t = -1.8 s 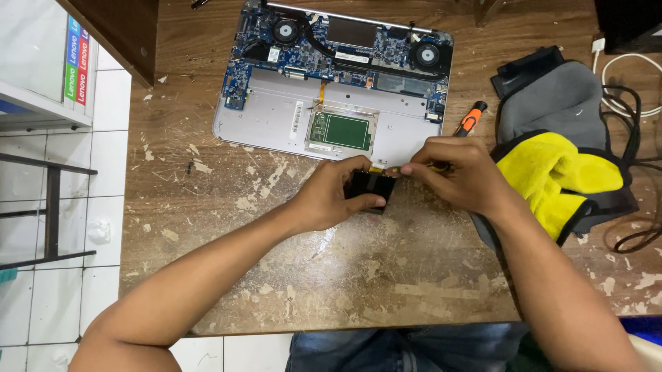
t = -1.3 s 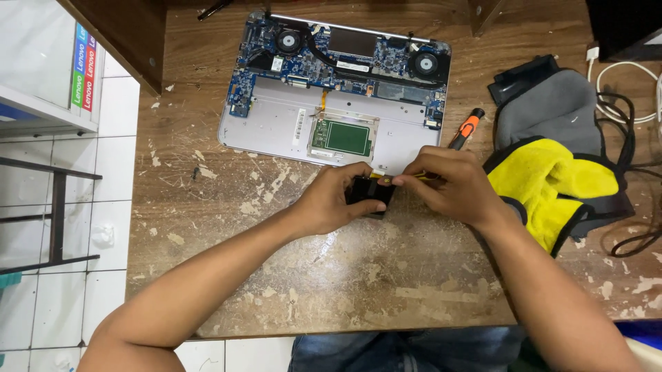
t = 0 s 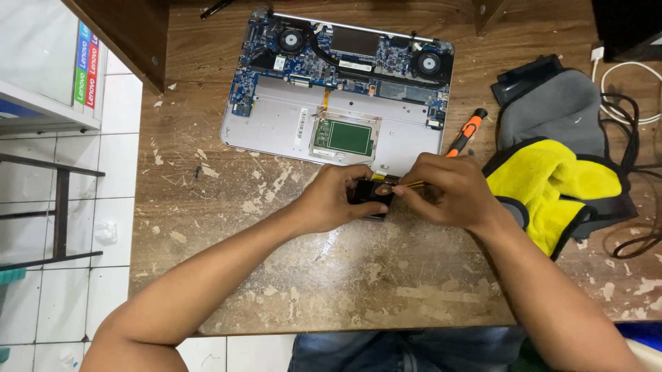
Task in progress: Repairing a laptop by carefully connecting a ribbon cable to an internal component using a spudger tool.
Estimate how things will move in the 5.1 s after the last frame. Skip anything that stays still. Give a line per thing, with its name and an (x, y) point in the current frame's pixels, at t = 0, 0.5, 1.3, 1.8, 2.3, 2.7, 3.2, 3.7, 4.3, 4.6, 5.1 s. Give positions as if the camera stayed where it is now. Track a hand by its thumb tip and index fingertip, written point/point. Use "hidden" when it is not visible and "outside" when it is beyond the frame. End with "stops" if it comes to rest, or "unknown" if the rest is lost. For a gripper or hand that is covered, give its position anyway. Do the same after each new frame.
yellow-handled spudger with round tip: (416, 185) (411, 179) (419, 183) (433, 171) (423, 181) (426, 173) (424, 177) (430, 186) (429, 168) (424, 173) (430, 164)
right hand: (395, 186)/(403, 187) (391, 174)/(398, 175) (399, 188)/(407, 184) (410, 173)/(423, 172) (397, 181)/(410, 181) (403, 173)/(417, 175) (404, 172)/(410, 179) (405, 184)/(413, 188) (406, 168)/(415, 170) (400, 173)/(410, 175) (409, 165)/(417, 166)

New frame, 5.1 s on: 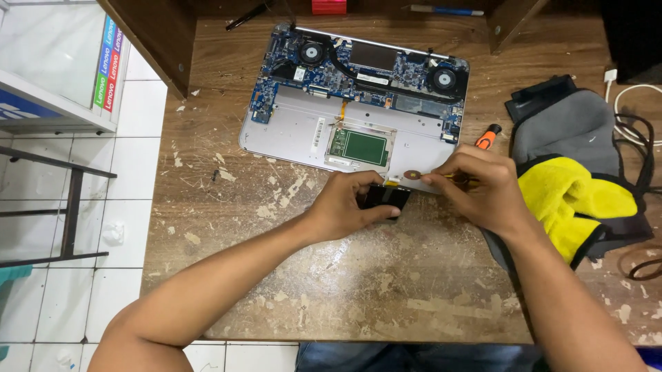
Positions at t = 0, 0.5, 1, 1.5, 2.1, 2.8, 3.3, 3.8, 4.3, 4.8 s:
yellow-handled spudger with round tip: (446, 176) (439, 178) (443, 180) (436, 182) (441, 182) (441, 188) (435, 184) (435, 179) (438, 178) (429, 185)
left hand: (396, 211)/(392, 195) (396, 212)/(390, 197) (398, 210)/(393, 194) (398, 208)/(394, 192) (400, 211)/(394, 194) (400, 212)/(398, 192) (396, 212)/(401, 173) (405, 214)/(398, 131) (397, 211)/(398, 182) (398, 207)/(397, 189)
right hand: (424, 176)/(433, 178) (423, 179)/(425, 178) (420, 180)/(425, 180) (416, 183)/(420, 185) (417, 181)/(422, 184) (420, 186)/(421, 189) (413, 181)/(417, 182) (415, 174)/(421, 174) (420, 173)/(423, 171) (416, 183)/(414, 183)

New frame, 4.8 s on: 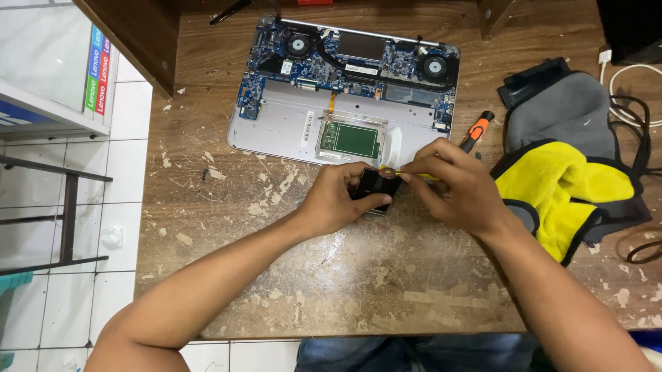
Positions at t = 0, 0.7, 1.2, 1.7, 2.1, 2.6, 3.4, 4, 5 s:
black rectangular module with white ribbon cable: (376, 188) (376, 186) (369, 173) (368, 172) (371, 178) (370, 178) (372, 178) (371, 179) (368, 184)
yellow-handled spudger with round tip: (421, 177) (418, 176) (426, 166) (433, 158) (433, 163) (420, 174) (432, 166) (433, 171) (417, 183)
left hand: (390, 200)/(389, 182) (387, 198)/(384, 185) (383, 179)/(379, 167) (379, 179)/(373, 171) (383, 184)/(376, 177) (385, 184)/(375, 176) (382, 184)/(377, 174) (384, 187)/(381, 176) (381, 192)/(376, 170)
right hand: (408, 175)/(406, 175) (400, 168)/(407, 176) (413, 157)/(420, 166) (423, 148)/(427, 157) (418, 154)/(426, 162) (407, 169)/(411, 171) (419, 157)/(429, 166) (412, 164)/(423, 171) (403, 178)/(418, 187)

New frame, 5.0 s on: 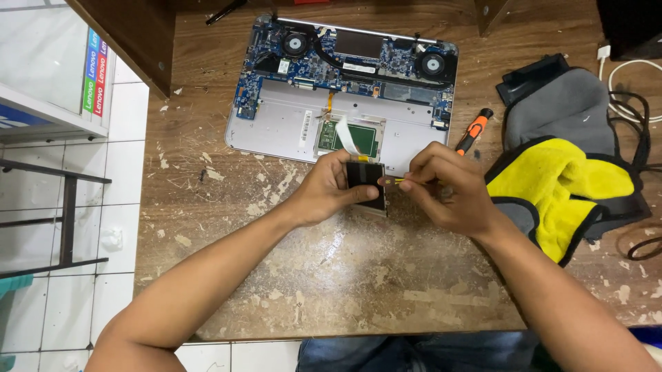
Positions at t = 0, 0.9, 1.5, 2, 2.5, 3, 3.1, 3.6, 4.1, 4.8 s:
black rectangular module with white ribbon cable: (366, 183) (371, 192) (366, 180) (364, 179) (370, 189) (376, 197) (370, 189) (365, 182) stops
yellow-handled spudger with round tip: (415, 182) (424, 178) (413, 190) (414, 188) (426, 175) (422, 175) (427, 169) (415, 184) stops
left hand: (379, 191)/(373, 169) (381, 202)/(377, 178) (377, 190)/(371, 170) (377, 184)/(370, 165) (385, 198)/(378, 173) (391, 209)/(389, 179) (383, 199)/(378, 173) (374, 192)/(371, 166) (376, 196)/(371, 169) (378, 195)/(374, 170)
right hand: (401, 177)/(416, 186) (405, 171)/(422, 183) (397, 184)/(414, 192) (396, 181)/(414, 190) (409, 168)/(422, 178) (405, 169)/(419, 179) (411, 163)/(422, 175) (400, 179)/(415, 186) stops

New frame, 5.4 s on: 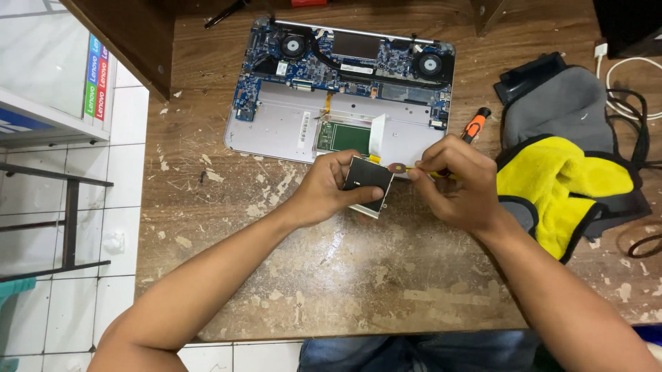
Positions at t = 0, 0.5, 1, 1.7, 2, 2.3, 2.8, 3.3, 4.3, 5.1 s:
yellow-handled spudger with round tip: (429, 173) (428, 170) (424, 166) (428, 175) (429, 174) (440, 162) (436, 165) (423, 173) (416, 173) (412, 180)
left hand: (381, 193)/(377, 175) (382, 189)/(378, 174) (382, 186)/(375, 174) (382, 188)/(380, 177) (382, 188)/(381, 176) (378, 179)/(376, 169) (381, 189)/(379, 175) (382, 188)/(379, 172) (386, 188)/(384, 172) (387, 199)/(388, 175)
right hand: (408, 164)/(421, 171) (406, 162)/(417, 168) (406, 158)/(415, 165) (405, 168)/(419, 178) (406, 169)/(420, 175) (420, 154)/(434, 163) (415, 154)/(427, 165) (406, 167)/(417, 172) (399, 165)/(408, 172) (396, 170)/(406, 178)

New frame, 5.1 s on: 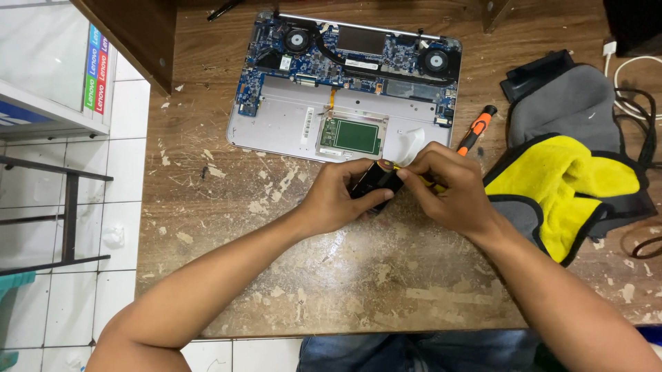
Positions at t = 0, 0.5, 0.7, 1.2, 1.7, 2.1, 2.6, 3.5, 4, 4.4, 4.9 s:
black rectangular module with white ribbon cable: (378, 185) (367, 172) (369, 175) (375, 181) (376, 183) (377, 183) (379, 183) (374, 181) (376, 181) stops
yellow-handled spudger with round tip: (416, 179) (426, 171) (426, 169) (418, 174) (416, 176) (416, 177) (419, 173) (417, 177) (421, 175) (422, 174) (416, 178)
left hand: (390, 197)/(392, 173) (385, 178)/(385, 157) (384, 179)/(383, 157) (388, 190)/(390, 172) (389, 196)/(392, 178) (390, 196)/(394, 176) (391, 196)/(395, 175) (389, 195)/(393, 175) (391, 193)/(394, 171) (392, 195)/(395, 175) (393, 198)/(397, 177)
right hand: (399, 168)/(409, 176) (408, 160)/(419, 170) (409, 158)/(418, 169) (401, 164)/(409, 173) (400, 168)/(410, 175) (399, 170)/(413, 176) (403, 167)/(417, 172) (400, 170)/(413, 176) (404, 165)/(417, 175) (404, 165)/(418, 174) (396, 170)/(411, 177)

